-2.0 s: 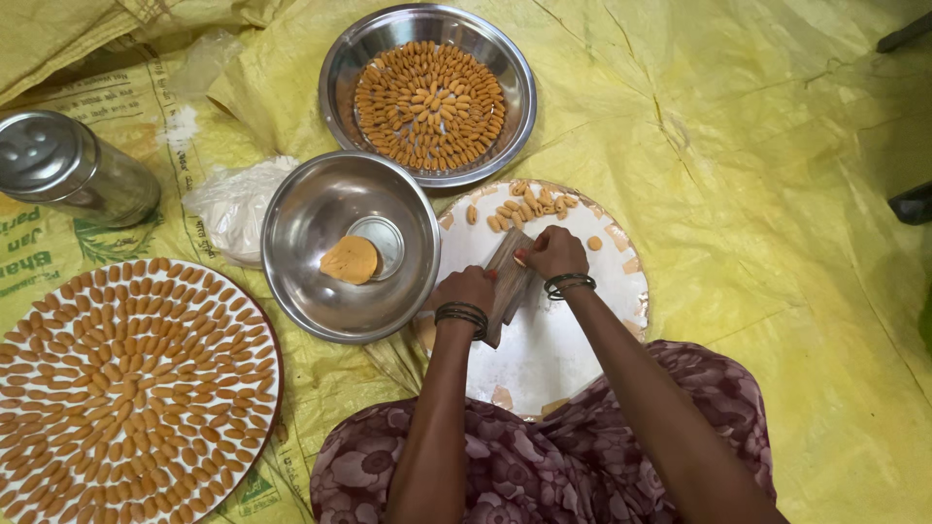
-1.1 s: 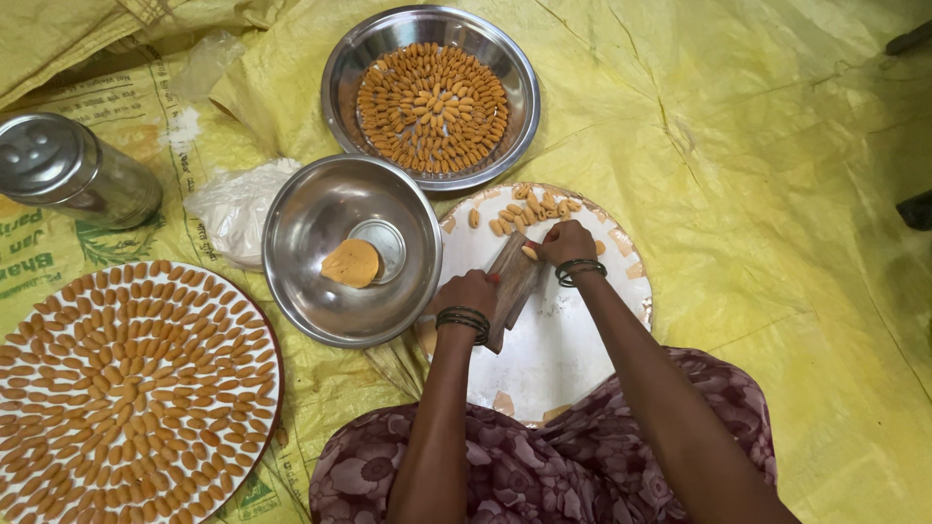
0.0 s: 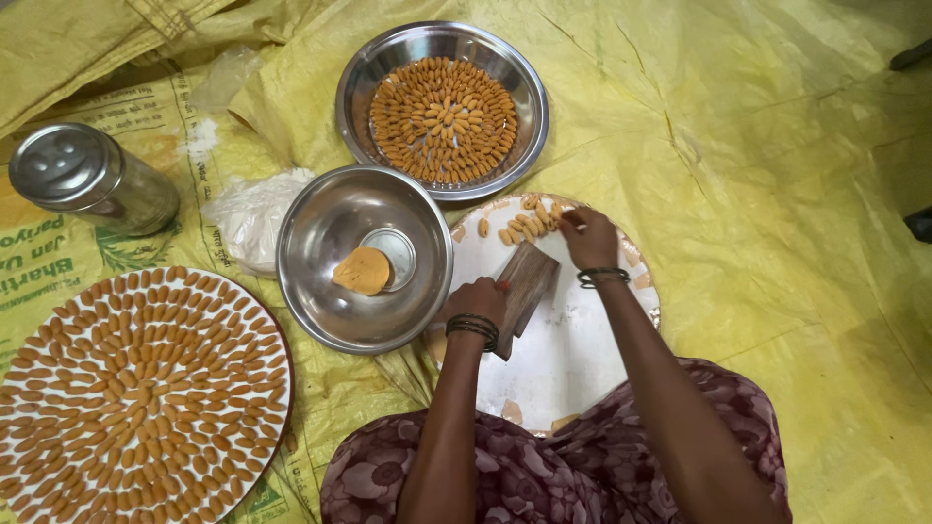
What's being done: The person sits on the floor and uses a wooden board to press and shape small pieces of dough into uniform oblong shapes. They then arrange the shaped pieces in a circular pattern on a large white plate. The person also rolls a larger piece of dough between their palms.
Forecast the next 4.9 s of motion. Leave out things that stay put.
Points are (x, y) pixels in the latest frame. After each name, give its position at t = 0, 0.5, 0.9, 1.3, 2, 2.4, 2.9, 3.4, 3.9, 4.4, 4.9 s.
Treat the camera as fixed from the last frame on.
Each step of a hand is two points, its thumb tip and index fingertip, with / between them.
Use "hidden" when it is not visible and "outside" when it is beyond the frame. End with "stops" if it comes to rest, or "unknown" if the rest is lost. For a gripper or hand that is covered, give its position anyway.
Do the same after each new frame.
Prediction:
ridged wooden board: (521, 295) (518, 294) (515, 295) (515, 295) (514, 295) (516, 295) (521, 296) (521, 295) (515, 298) (517, 295) (520, 321)
small orange dough piece: (601, 257) (596, 257) (527, 274) (526, 276) (531, 272) (535, 266) (541, 260) (544, 252) (589, 233) (599, 234) (599, 234)
left hand: (502, 282)/(491, 295) (501, 278)/(492, 295) (503, 277)/(493, 290) (500, 280)/(493, 288) (499, 281)/(490, 293) (498, 283)/(493, 293) (499, 286)/(493, 297) (497, 287)/(492, 297) (497, 293)/(480, 299) (497, 294)/(479, 294) (487, 234)/(480, 217)
right hand: (555, 215)/(558, 208) (583, 255)/(590, 248) (520, 269)/(527, 266) (519, 273)/(534, 268) (519, 262)/(545, 262) (525, 256)/(552, 260) (526, 250)/(555, 254) (535, 244)/(546, 252) (585, 233)/(592, 224) (583, 232)/(596, 220) (548, 234)/(551, 225)

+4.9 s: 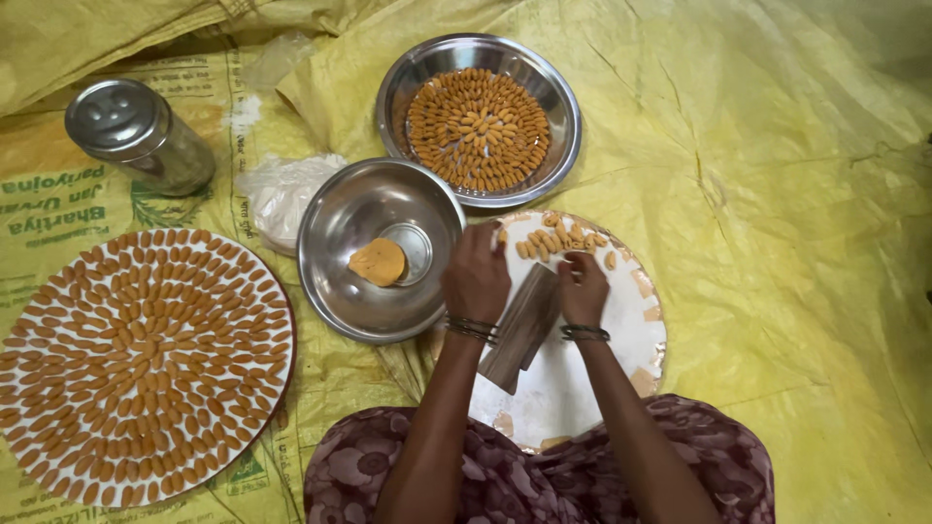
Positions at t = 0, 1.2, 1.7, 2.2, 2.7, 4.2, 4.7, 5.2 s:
left hand: (501, 246)/(497, 228) (469, 245)/(452, 221) stops
right hand: (560, 255)/(564, 247) (499, 241)/(501, 228) (505, 243)/(510, 231) (534, 263)/(538, 257) (534, 260)/(528, 248) (554, 277)/(551, 264) (529, 238)/(527, 226) (574, 237)/(569, 234)

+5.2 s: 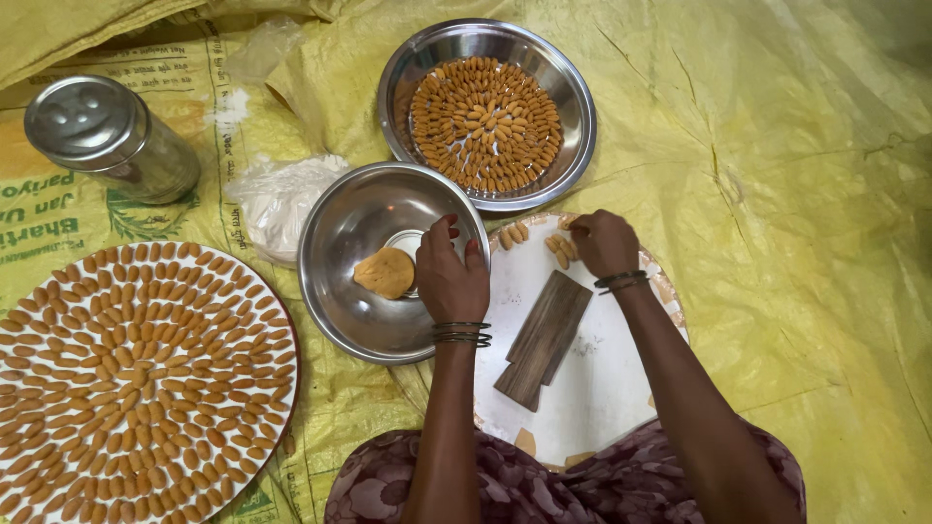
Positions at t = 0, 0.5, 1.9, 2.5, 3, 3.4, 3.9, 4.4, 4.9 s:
right hand: (574, 230)/(569, 226) (548, 247)/(546, 241) (543, 230)/(537, 211) (556, 220)/(553, 210) (563, 227)/(571, 215) (563, 223)/(561, 219) (554, 231)/(550, 221) (552, 234)/(548, 219) (566, 234)/(572, 231)

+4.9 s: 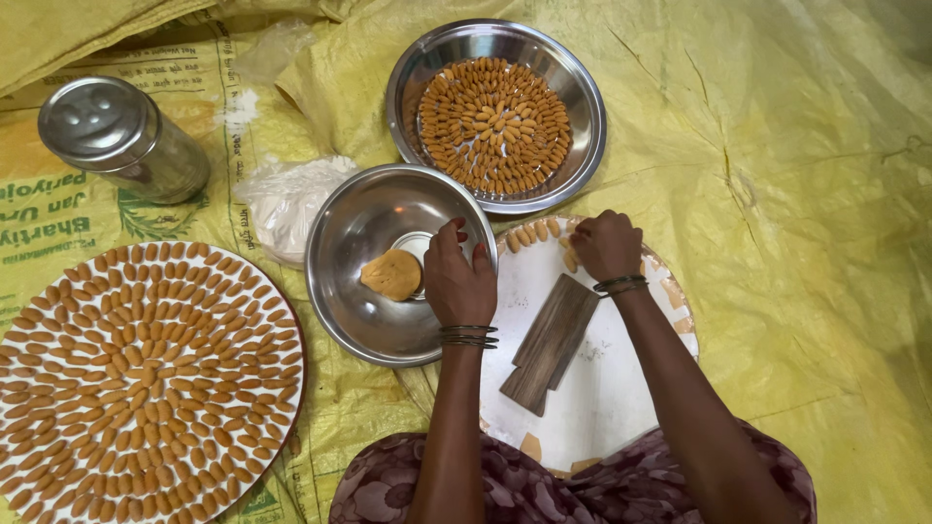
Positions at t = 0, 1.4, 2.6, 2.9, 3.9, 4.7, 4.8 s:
left hand: (479, 247)/(461, 219) (479, 248)/(461, 221) (551, 280)/(552, 260) (505, 300)/(504, 272) (474, 297)/(475, 269) (493, 303)/(485, 274) (495, 304)/(487, 274)
right hand: (574, 235)/(579, 232) (569, 220)/(566, 205) (565, 257)/(570, 237) (562, 251)/(562, 233) (558, 242)/(556, 228) (549, 231)/(552, 209) (552, 233)/(554, 214)

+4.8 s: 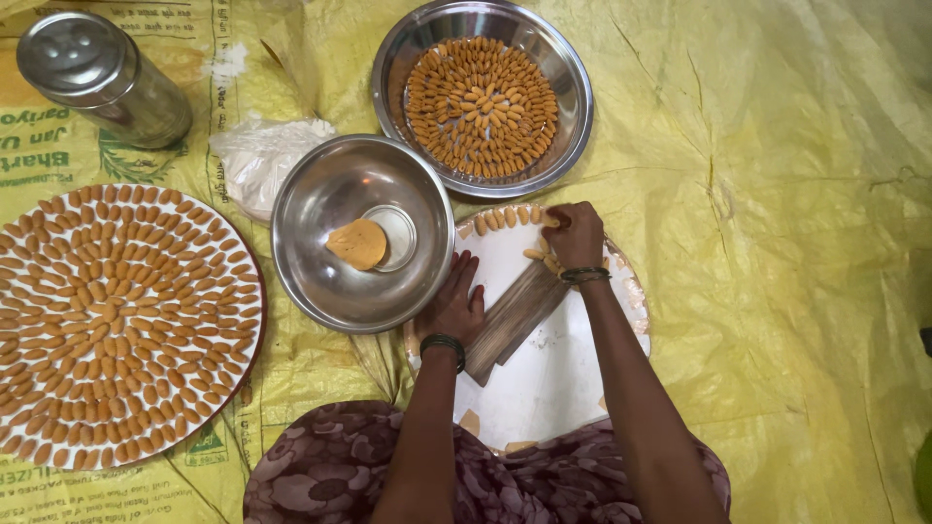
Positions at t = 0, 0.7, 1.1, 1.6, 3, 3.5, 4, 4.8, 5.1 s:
ridged wooden board: (513, 320) (513, 320) (513, 320) (513, 320) (513, 320) (491, 316) (512, 352) stops
white round plate with taped rim: (527, 327) (527, 327) (527, 327) (527, 327) (527, 327) (496, 325) (499, 326) stops
left hand: (478, 289)/(474, 259) (482, 292)/(475, 261) (481, 292)/(474, 261) (480, 293)/(473, 260) (468, 293)/(463, 261) (445, 287)/(428, 246) (471, 310)/(431, 259) (478, 311)/(447, 268) (479, 307)/(448, 266)
right hand: (543, 226)/(548, 207) (555, 228)/(551, 211) (545, 230)/(544, 208) (540, 246)/(547, 234) (575, 256)/(580, 247) (567, 263)/(570, 245) (539, 246)/(545, 228) (549, 244)/(560, 233) (552, 234)/(556, 224)

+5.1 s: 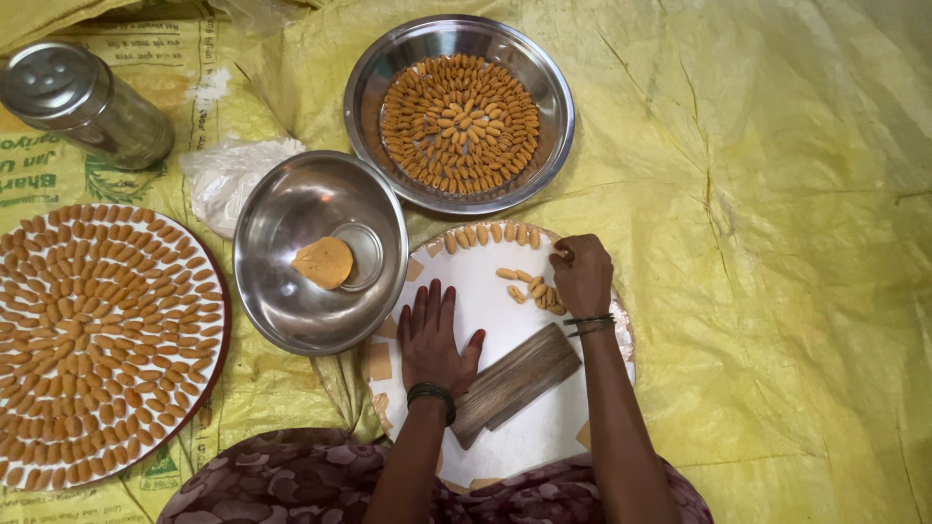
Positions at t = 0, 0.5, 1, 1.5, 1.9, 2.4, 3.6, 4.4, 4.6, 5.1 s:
right hand: (557, 255)/(561, 244) (547, 252)/(552, 233) (542, 251)/(555, 231) (535, 253)/(541, 228) (535, 253)/(545, 231) (521, 271)/(526, 256) (564, 248)/(572, 236) (573, 286)/(583, 278) (574, 271)/(582, 258) (573, 270)/(579, 257)

